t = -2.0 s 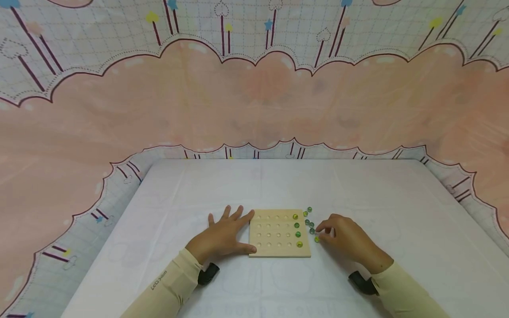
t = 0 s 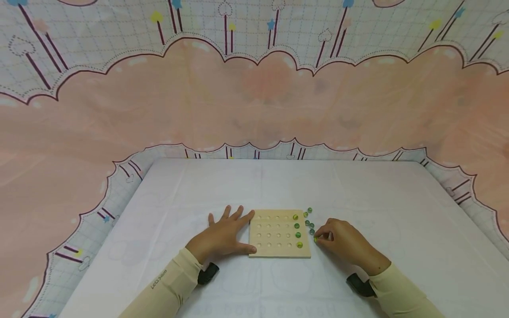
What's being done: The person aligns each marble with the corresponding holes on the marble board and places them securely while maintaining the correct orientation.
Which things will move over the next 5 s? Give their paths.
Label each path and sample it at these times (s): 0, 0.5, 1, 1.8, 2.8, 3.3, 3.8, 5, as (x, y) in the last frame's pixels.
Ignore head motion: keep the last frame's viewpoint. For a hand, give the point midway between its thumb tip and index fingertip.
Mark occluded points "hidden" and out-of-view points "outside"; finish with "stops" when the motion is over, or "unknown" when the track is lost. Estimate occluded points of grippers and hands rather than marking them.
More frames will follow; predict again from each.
yellow glass marble: (317, 239) (315, 239) (309, 234) (293, 236) (288, 244) stops
right hand: (311, 240) (310, 239) (304, 236) (288, 238) (283, 245) (284, 246) (285, 245) (295, 230)

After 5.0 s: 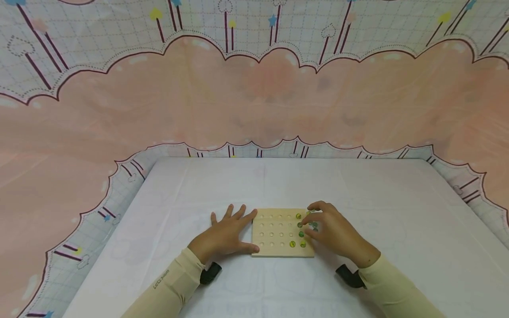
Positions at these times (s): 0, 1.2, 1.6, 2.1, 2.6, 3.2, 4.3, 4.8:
blue-green glass marble: (315, 224) (314, 224) (314, 223) (314, 224) (314, 224) (315, 223) (310, 221) (303, 221)
right hand: (297, 230) (309, 225) (310, 225) (310, 226) (310, 227) (311, 226) (305, 224) (298, 225)

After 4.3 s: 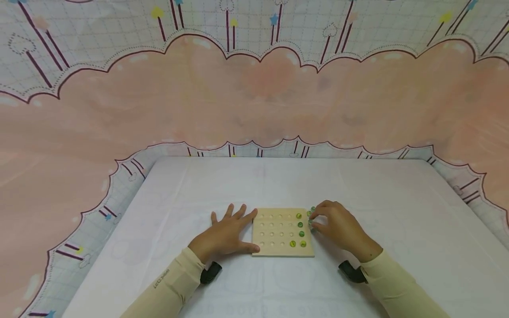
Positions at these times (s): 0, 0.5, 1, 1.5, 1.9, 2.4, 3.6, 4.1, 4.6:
blue-green glass marble: (310, 222) (303, 222) (297, 224) (293, 230) stops
right hand: (306, 225) (298, 225) (291, 228) (288, 232) (288, 234) (287, 235) (298, 223) (303, 221) (305, 222)

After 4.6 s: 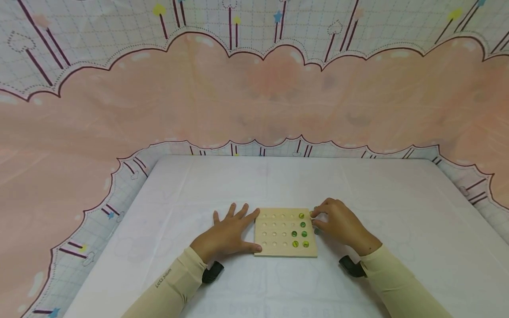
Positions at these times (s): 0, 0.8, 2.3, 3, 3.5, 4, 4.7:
dark green glass marble: hidden (313, 220) (313, 218) (304, 218) (297, 220) (294, 223) (293, 224)
right hand: (307, 222) (307, 223) (308, 220) (298, 220) (292, 221) (289, 225) (289, 226)

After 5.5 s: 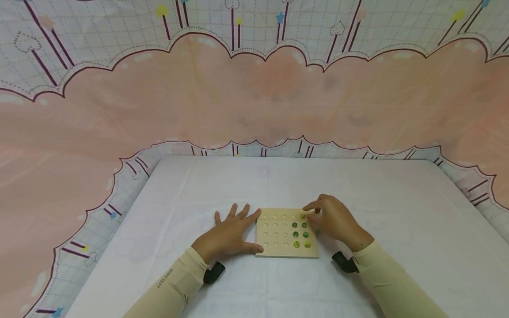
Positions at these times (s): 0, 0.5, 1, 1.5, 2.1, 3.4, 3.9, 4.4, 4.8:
yellow glass marble: hidden hidden (313, 214) (313, 215) (313, 215) (298, 214) (293, 216) stops
right hand: (300, 215) (305, 215) (307, 214) (308, 216) (308, 216) (294, 214) (288, 217) (288, 217) (294, 212)

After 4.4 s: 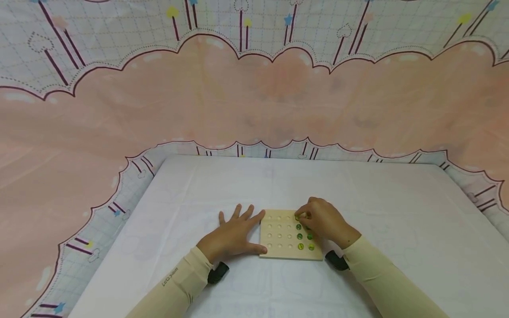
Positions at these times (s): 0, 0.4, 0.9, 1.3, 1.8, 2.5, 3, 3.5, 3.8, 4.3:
right hand: (293, 218) (299, 213) (308, 212) (313, 212) stops

